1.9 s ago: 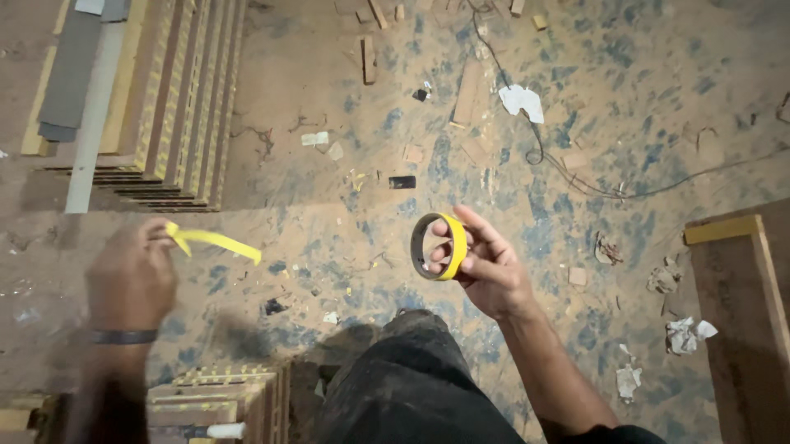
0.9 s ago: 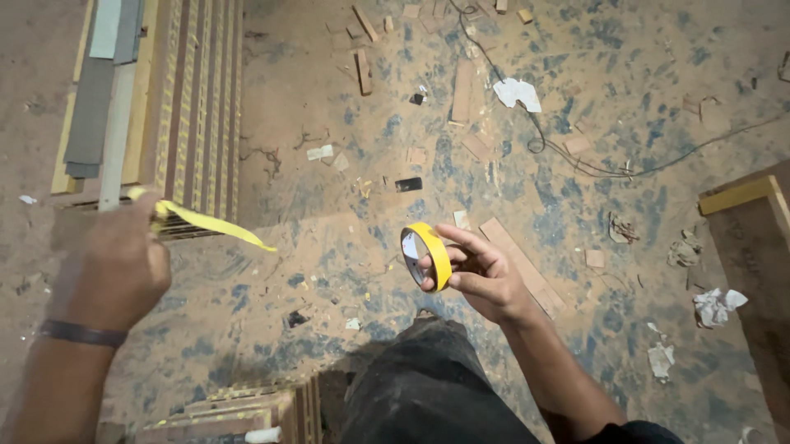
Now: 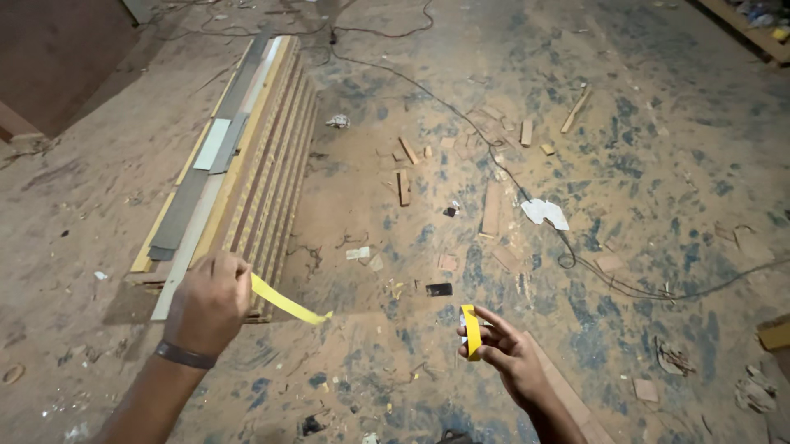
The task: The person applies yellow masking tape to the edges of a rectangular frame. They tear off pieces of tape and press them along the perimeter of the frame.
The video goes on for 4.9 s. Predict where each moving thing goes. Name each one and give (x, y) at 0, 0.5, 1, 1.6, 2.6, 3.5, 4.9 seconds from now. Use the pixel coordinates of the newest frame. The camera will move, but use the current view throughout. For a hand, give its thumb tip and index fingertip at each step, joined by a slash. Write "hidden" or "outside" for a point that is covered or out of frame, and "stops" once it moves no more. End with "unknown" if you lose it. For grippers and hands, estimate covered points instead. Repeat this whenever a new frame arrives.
yellow masking tape roll: (470, 333) (482, 325) (472, 324) (483, 326) (453, 334) outside outside
long crumpled strip of yellow tape: (286, 302) (271, 294) (274, 310) (299, 290) (362, 334) (398, 293) (398, 293)
left hand: (248, 273)/(243, 263) (254, 269)/(236, 224) (242, 289)/(262, 268) (257, 265)/(268, 238) (337, 324)/(339, 324) outside outside
right hand: (479, 351)/(475, 309) (490, 343)/(489, 301) (483, 343)/(481, 300) (492, 340)/(492, 301) (469, 347)/(466, 310) outside outside

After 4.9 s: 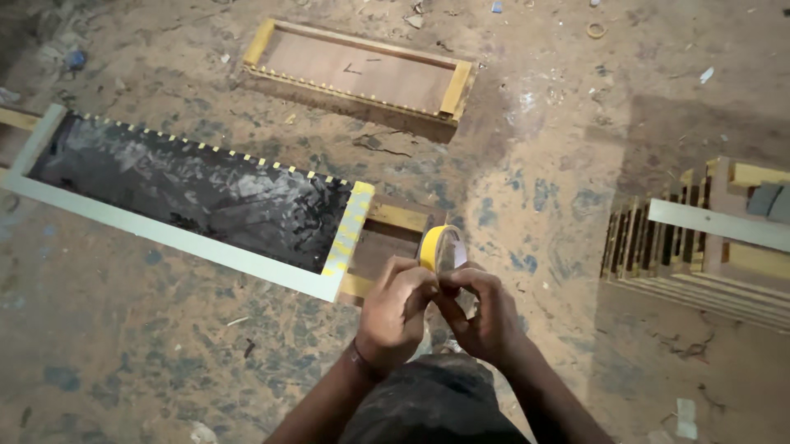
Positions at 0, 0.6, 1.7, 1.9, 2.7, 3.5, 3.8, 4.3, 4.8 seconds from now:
yellow masking tape roll: (442, 253) (381, 253) (353, 264) (360, 268) (346, 291) (343, 292) (343, 292) (341, 292) (358, 296)
left hand: (427, 290)/(431, 276) (355, 292)/(353, 276) (300, 270)/(304, 263) (344, 281)/(342, 275) (310, 276)/(300, 270) (315, 277)/(300, 272) (316, 277)/(301, 272) (321, 275)/(301, 271) (321, 273)/(295, 267)
right hand: (436, 296)/(459, 275) (380, 295)/(385, 279) (353, 286)/(360, 266) (363, 290)/(367, 269) (342, 287)/(347, 293) (334, 285)/(340, 290) (336, 284)/(341, 289) (333, 284)/(339, 289) (353, 292)/(357, 294)

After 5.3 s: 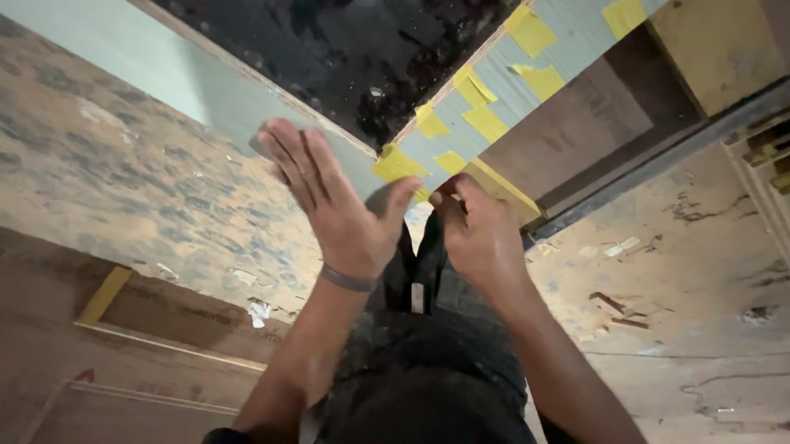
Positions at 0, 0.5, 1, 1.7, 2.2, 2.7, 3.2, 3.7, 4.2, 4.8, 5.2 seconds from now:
yellow masking tape roll: (453, 221) (449, 212) (411, 297) (464, 285) (459, 274) (458, 258) (452, 243) (442, 243) (450, 243) (435, 234) (419, 236)
left hand: (415, 177)/(306, 130) (444, 191)/(330, 150) (439, 176)/(340, 156) (344, 140)/(269, 98) (397, 196)/(380, 171) (367, 173)/(358, 170) (352, 157)/(346, 168) (367, 145)/(367, 142) (358, 172)/(359, 163) (364, 165)/(366, 153) (388, 176)/(362, 158)
right hand: (442, 197)/(440, 189) (446, 200)/(442, 192) (422, 242)/(417, 248) (479, 275)/(467, 271) (468, 277)/(460, 259) (463, 266)/(453, 244) (458, 260)/(448, 228) (450, 258)/(438, 233) (459, 259)/(448, 232) (443, 253)/(432, 227) (425, 255)/(417, 228)

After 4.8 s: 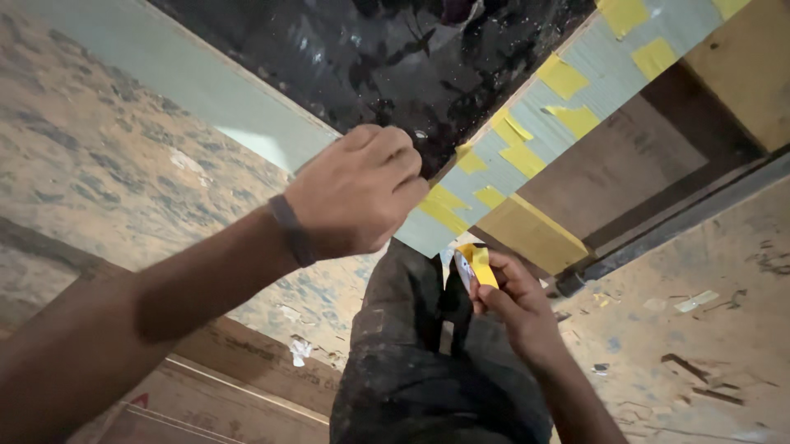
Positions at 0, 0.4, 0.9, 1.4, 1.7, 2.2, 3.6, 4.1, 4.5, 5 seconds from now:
yellow masking tape roll: (475, 269) (459, 270) (467, 281) (472, 268) (457, 250) (463, 246) (447, 261) (447, 252) (417, 297) (415, 279)
left hand: (406, 197)/(408, 186) (428, 207)/(404, 190) (442, 217)/(415, 180) (390, 167)/(370, 125) (430, 232)/(349, 165) (448, 234)/(368, 181) (433, 256)/(359, 184) (443, 252)/(371, 192) (454, 230)/(387, 207) (387, 242)/(382, 209)
right hand: (483, 288)/(472, 262) (465, 290)/(457, 262) (474, 301)/(465, 273) (484, 290)/(478, 265) (467, 268)/(462, 256) (468, 242)/(469, 233) (455, 276)/(451, 259) (450, 236)/(450, 232) (430, 261)/(418, 274) (411, 307)/(422, 275)

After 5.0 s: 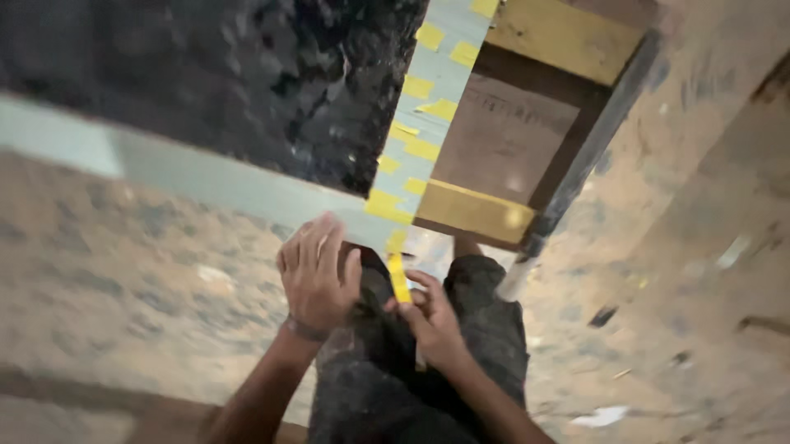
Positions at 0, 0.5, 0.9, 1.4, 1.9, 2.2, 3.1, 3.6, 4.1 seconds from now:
yellow masking tape roll: (400, 279) (374, 258) (342, 276) (310, 294) (345, 241) (344, 222) (212, 287) (307, 234) (319, 219)
left hand: (357, 246)/(340, 217) (399, 246)/(424, 180) (397, 253)/(407, 177) (376, 249)/(406, 181) (357, 242)/(375, 156) (362, 227)/(373, 156) (362, 248)/(367, 183) (316, 218)/(327, 185) (323, 241)/(327, 184)
right hand: (402, 303)/(406, 274) (379, 276)/(382, 265) (368, 229)/(366, 227) (302, 291)/(315, 269) (340, 257)/(345, 246) (342, 232)/(348, 221) (235, 271)/(230, 266) (302, 249)/(309, 245) (313, 226)/(319, 216)

